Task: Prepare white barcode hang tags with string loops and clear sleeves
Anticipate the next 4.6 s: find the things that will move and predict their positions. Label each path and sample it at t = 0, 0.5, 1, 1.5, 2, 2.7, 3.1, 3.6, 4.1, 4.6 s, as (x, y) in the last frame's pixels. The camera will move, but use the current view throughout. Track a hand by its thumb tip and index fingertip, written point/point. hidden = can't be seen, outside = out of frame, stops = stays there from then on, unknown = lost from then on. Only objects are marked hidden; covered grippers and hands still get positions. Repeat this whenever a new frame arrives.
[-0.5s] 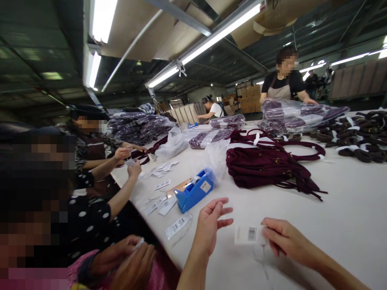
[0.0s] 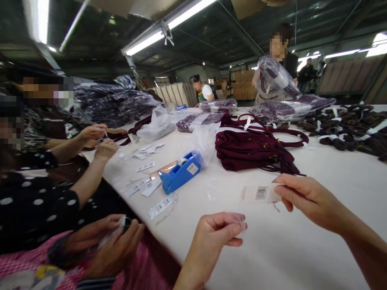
white barcode hang tag with string: (259, 193) (263, 204) (258, 211) (256, 212) (260, 205) (264, 208) (263, 210) (262, 216) (263, 221) (263, 223)
small clear plastic sleeve: (239, 225) (242, 228) (244, 232) (248, 233) (247, 235) (244, 232) (244, 231) (248, 234) (248, 237) (247, 238)
left hand: (243, 226)/(244, 227) (248, 234)/(251, 239) (252, 234)/(255, 238) (253, 239)/(256, 240) (250, 236)/(258, 243) (248, 233)/(252, 239) (246, 233)/(252, 235) (252, 238)/(258, 239) (249, 233)/(258, 241) (246, 231)/(255, 238)
right hand: (275, 190)/(279, 202) (281, 199)/(284, 210) (276, 206)/(281, 216) (273, 204)/(281, 216) (276, 200)/(279, 210) (281, 202)/(284, 211) (278, 203)/(287, 215) (275, 211)/(277, 218) (276, 213)/(263, 212) (275, 215)/(269, 220)

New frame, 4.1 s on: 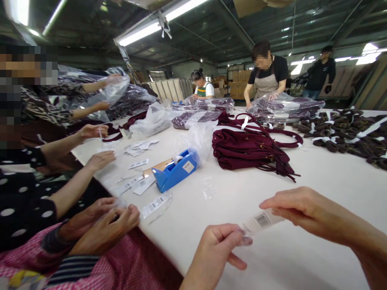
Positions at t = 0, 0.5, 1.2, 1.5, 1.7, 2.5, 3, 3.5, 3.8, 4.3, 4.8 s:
white barcode hang tag with string: (261, 221) (260, 223) (261, 225) (260, 225) (259, 225) (259, 223) (258, 227) stops
small clear plastic sleeve: (246, 237) (244, 238) (246, 238) (243, 236) (242, 235) (242, 233) (239, 243) (239, 247) (241, 241) (238, 247) (243, 242)
left hand: (247, 233)/(254, 241) (243, 231)/(252, 237) (243, 232)/(247, 234) (240, 230)/(243, 235) (241, 229)/(244, 233) (245, 231)/(250, 233) (242, 230)/(246, 231) (244, 231)/(242, 224) (246, 233)/(243, 221) (240, 225)/(243, 219) (244, 231)/(247, 235)
right hand: (274, 213)/(261, 212) (273, 215)/(266, 220) (274, 219)/(269, 227) (274, 218)/(270, 228) (273, 218)/(271, 228) (271, 215)/(269, 225) (270, 217)/(269, 227) (268, 217)/(265, 226) (270, 216)/(267, 224) (266, 216)/(264, 223) (266, 216)/(264, 223)

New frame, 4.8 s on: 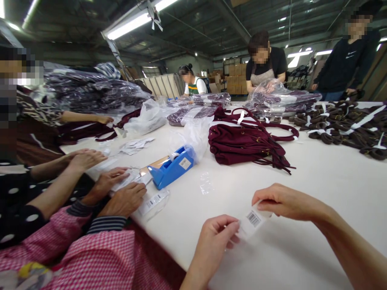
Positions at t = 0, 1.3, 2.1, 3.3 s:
white barcode hang tag with string: (252, 220) (249, 220) (216, 246) (166, 209)
small clear plastic sleeve: (239, 234) (244, 230) (214, 255) (165, 211)
left hand: (240, 224)/(243, 227) (239, 221)/(244, 224) (217, 229)/(222, 232) (154, 228)/(158, 218)
right hand: (260, 209)/(259, 215) (256, 209)/(253, 209) (223, 227)/(216, 231) (181, 190)/(182, 186)

